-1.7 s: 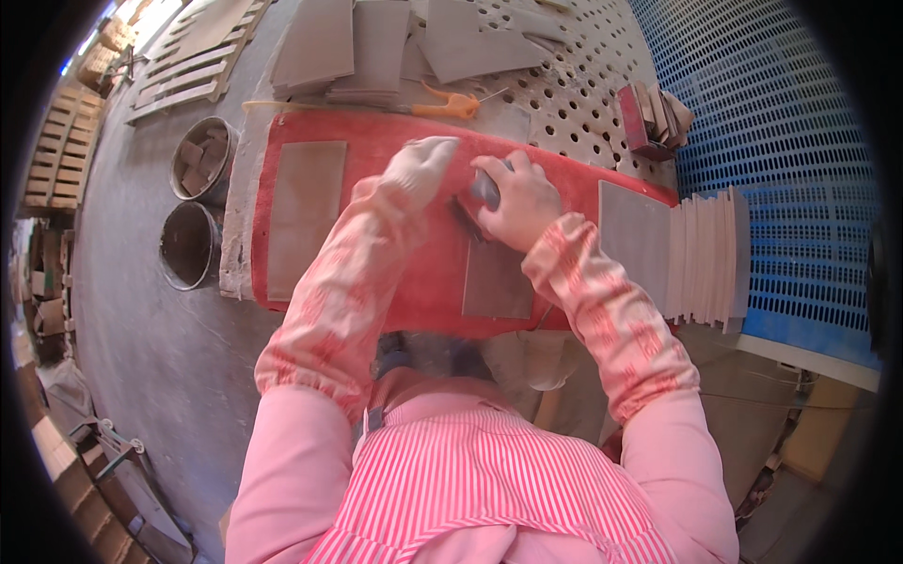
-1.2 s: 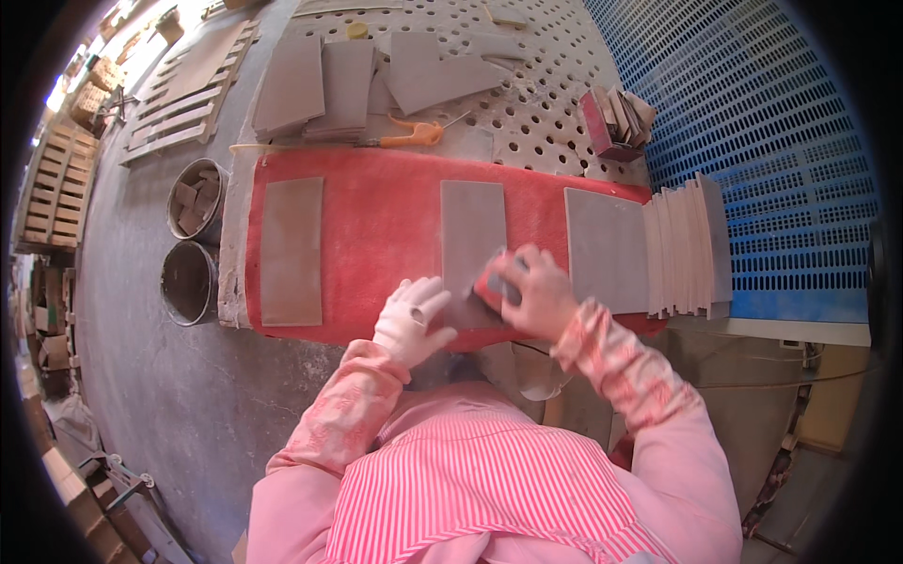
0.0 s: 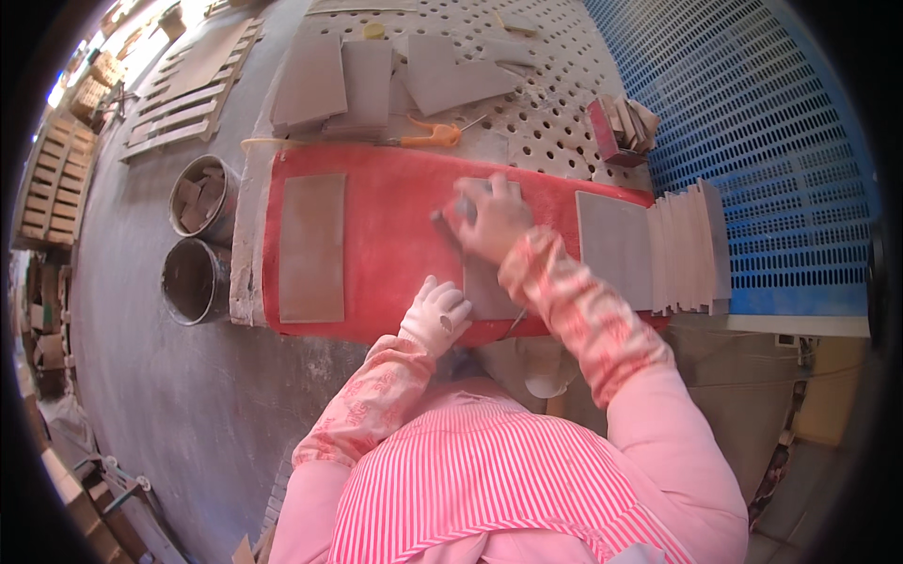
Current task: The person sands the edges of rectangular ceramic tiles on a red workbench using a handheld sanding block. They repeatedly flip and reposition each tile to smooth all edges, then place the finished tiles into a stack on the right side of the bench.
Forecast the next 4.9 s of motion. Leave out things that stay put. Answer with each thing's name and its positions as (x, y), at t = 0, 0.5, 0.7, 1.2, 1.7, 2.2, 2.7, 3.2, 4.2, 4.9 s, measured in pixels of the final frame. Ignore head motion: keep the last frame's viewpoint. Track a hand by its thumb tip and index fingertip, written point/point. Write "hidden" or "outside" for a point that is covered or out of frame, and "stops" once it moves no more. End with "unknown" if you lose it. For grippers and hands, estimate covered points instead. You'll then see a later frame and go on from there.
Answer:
red and grey handheld sander: (457, 217) (476, 210) (490, 159) (508, 313) (479, 157) (515, 302) (526, 336) (493, 178) (597, 354) (575, 335)
grey rectangular tile: (491, 259) (495, 252) (493, 246) (492, 243) (491, 242) (489, 241) (502, 252) (504, 259) (529, 242) (557, 228)
left hand: (462, 327)/(467, 307) (473, 328)/(477, 301) (472, 326)/(475, 300) (456, 302)/(460, 285) (452, 315)/(460, 292) (461, 254)/(462, 219) (469, 321)/(474, 279) (478, 325)/(483, 334) (514, 281)/(496, 232) (350, 265)/(320, 236)
right hand: (459, 217)/(464, 185) (486, 215)/(483, 180) (492, 158)/(495, 130) (508, 329)/(504, 294) (479, 155)/(480, 126) (519, 318)/(519, 279) (522, 357)/(529, 321) (502, 179)/(477, 140) (595, 371)/(607, 336) (581, 351)/(589, 312)

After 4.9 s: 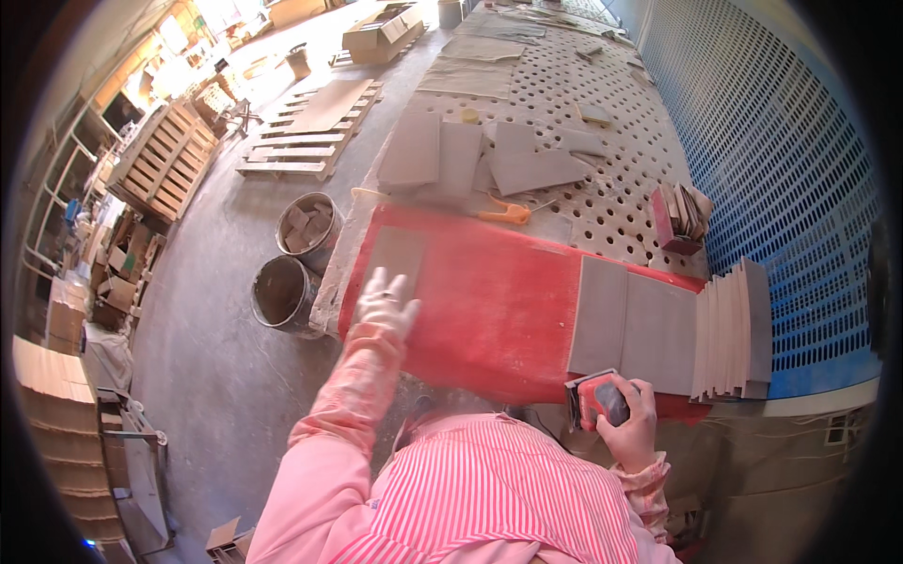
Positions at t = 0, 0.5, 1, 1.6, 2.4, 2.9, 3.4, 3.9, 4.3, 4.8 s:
red and grey handheld sander: (598, 402) (517, 343) (479, 234) (484, 236) (518, 257) (522, 235) (496, 223) (513, 274) (510, 243) (471, 288)
brownish-grey rectangular tile: (394, 271) (468, 289) (485, 301) (487, 296) (487, 293) (487, 293) (488, 293) (488, 289) (492, 291) (497, 282)
left hand: (420, 307)/(401, 279) (471, 342)/(457, 297) (479, 374)/(472, 314) (481, 370)/(474, 315) (486, 366)/(480, 312) unknown
right hand: (603, 419)/(615, 381) (526, 355)/(535, 311) (477, 235)/(484, 211) (490, 234)/(492, 209) (518, 259)/(524, 230) (520, 233)/(534, 210) (496, 219)/(502, 196) (518, 276)/(522, 247) (516, 243)/(508, 218) (507, 326)/(512, 312)

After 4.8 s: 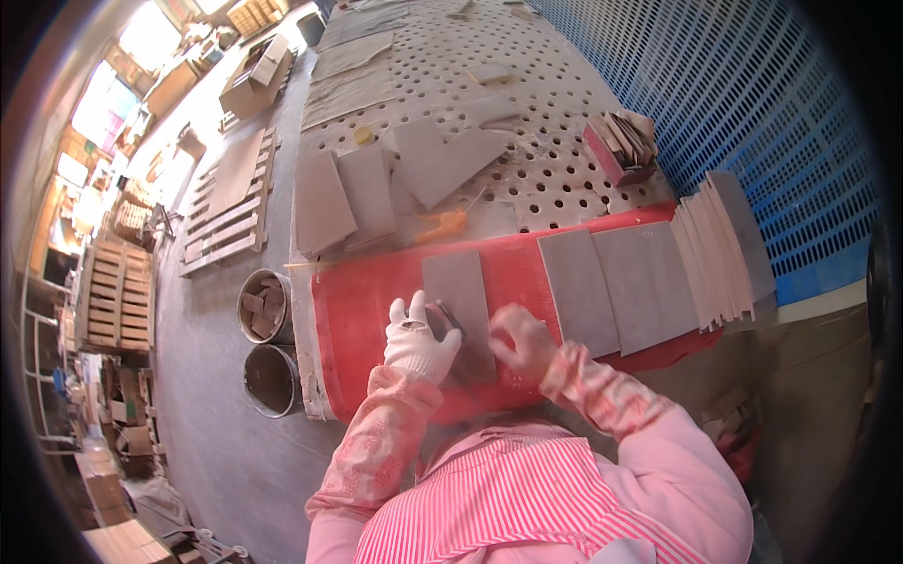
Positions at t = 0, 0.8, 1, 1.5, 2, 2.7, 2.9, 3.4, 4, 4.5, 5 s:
red and grey handheld sander: (437, 324) (469, 257) (467, 327) (451, 268) (433, 275) (463, 266) (487, 313) (435, 253) (457, 350) (440, 311) (436, 233)
brownish-grey rectangular tile: (460, 313) (465, 323) (454, 295) (461, 325) (460, 319) (465, 321) (458, 311) stops
left hand: (447, 337)/(413, 295) (470, 254)/(469, 228) (464, 339)/(473, 309) (445, 273)/(443, 236) (434, 271)/(425, 241) (462, 267)/(461, 233) (485, 311)/(484, 288) (439, 247)/(427, 226) (457, 384)/(451, 362) (466, 386)/(461, 370) (462, 384)/(457, 372)
right hand: (489, 346)/(489, 328) (490, 385)/(482, 365) (490, 386)/(482, 367) (492, 384)/(483, 365) (492, 383)/(482, 366) (495, 378)/(489, 364) (504, 362)/(506, 356) (495, 376)/(487, 351) (458, 357)/(452, 313) (448, 313)/(434, 275) (435, 229)/(425, 199)

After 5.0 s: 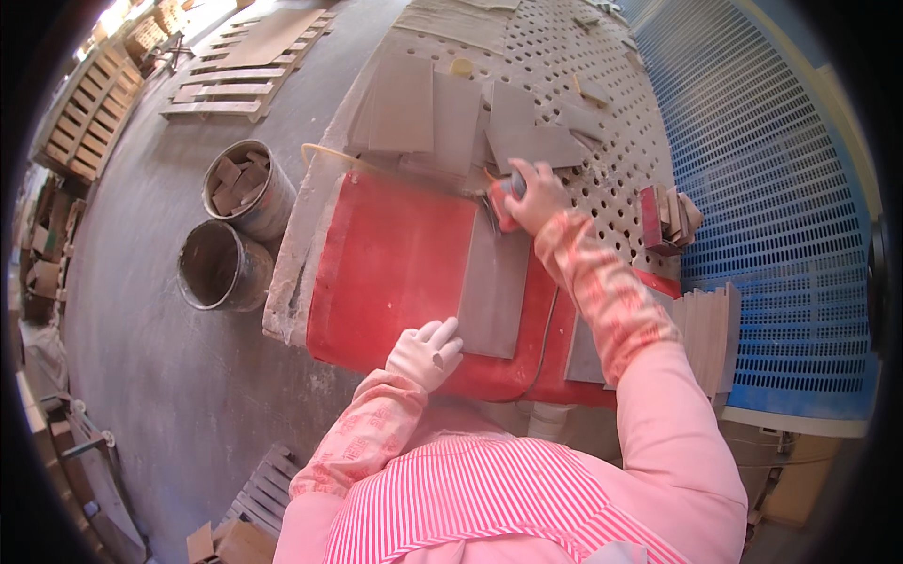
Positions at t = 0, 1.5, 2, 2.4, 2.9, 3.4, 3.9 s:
red and grey handheld sander: (504, 200) (420, 323) (455, 347) (509, 346) (440, 276) (451, 295) (462, 291)
left hand: (456, 357)/(456, 344) (448, 334)/(415, 302) (404, 439)/(390, 428) (380, 482)/(369, 477) (326, 419)/(320, 409) (325, 408)/(321, 399) (404, 329)/(398, 305)
right hand: (506, 196)/(511, 163) (432, 340)/(401, 314) (458, 350)/(431, 333) (523, 358)/(496, 341) (442, 282)/(437, 245) (454, 299)/(451, 263) (458, 291)/(464, 259)

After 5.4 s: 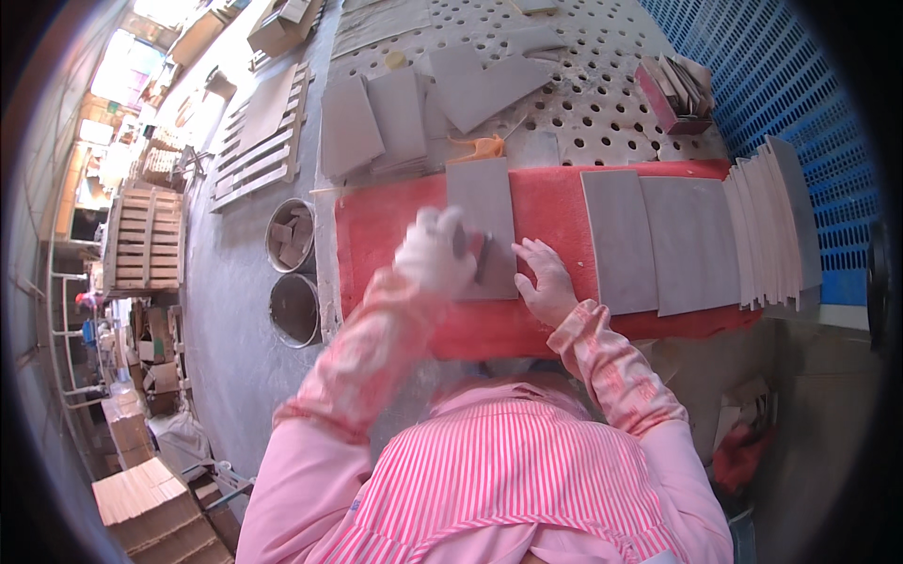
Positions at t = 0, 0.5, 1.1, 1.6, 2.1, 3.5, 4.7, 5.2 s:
red and grey handheld sander: (464, 250) (453, 230) (496, 289) (525, 307) (472, 340) (531, 308) (503, 308) (455, 171)
brownish-grey rectangular tile: (483, 227) (484, 231) (487, 227) (498, 240) (495, 260) stops
left hand: (471, 256)/(456, 215) (470, 320)/(469, 290) (446, 244)/(445, 228) (500, 209)/(482, 165) (467, 279)/(463, 243) (486, 303)/(469, 255) (486, 334)/(481, 333) (481, 326)/(479, 326)
right hand: (510, 280)/(506, 243) (459, 231)/(455, 181) (509, 313)/(483, 279) (538, 332)/(513, 298) (471, 367)/(446, 333) (539, 323)/(531, 286) (510, 321)/(500, 286) (445, 167)/(444, 137)

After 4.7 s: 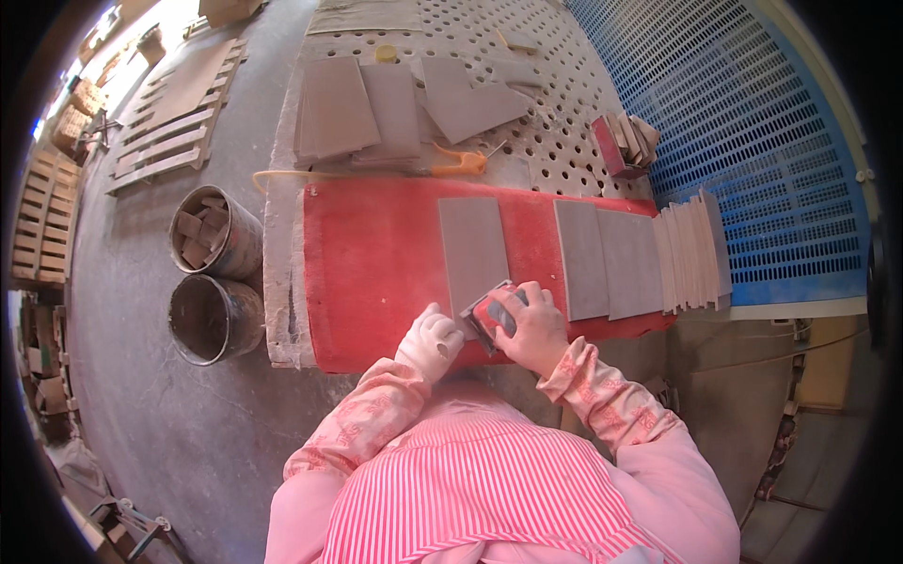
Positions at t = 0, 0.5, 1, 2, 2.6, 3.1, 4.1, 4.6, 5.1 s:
red and grey handheld sander: (494, 314) (446, 177) (491, 317) (505, 343) (570, 332) (522, 285) (442, 196) (442, 203) (467, 204)
brownish-grey rectangular tile: (474, 261) (476, 264) (474, 260) (474, 260) (455, 305) (478, 275) stops
left hand: (455, 343)/(454, 342) (453, 335)/(452, 335) (373, 406)/(370, 405) (441, 300)/(424, 282) (454, 356)/(452, 302) (462, 327)/(442, 289) (475, 349)/(461, 294) stops
right hand: (499, 326)/(493, 293) (439, 172)/(440, 142) (497, 322)/(487, 297) (512, 354)/(495, 322) (574, 346)/(579, 306) (528, 298)/(525, 255) (461, 194)/(457, 164) (444, 199)/(444, 167) (474, 203)/(477, 168)

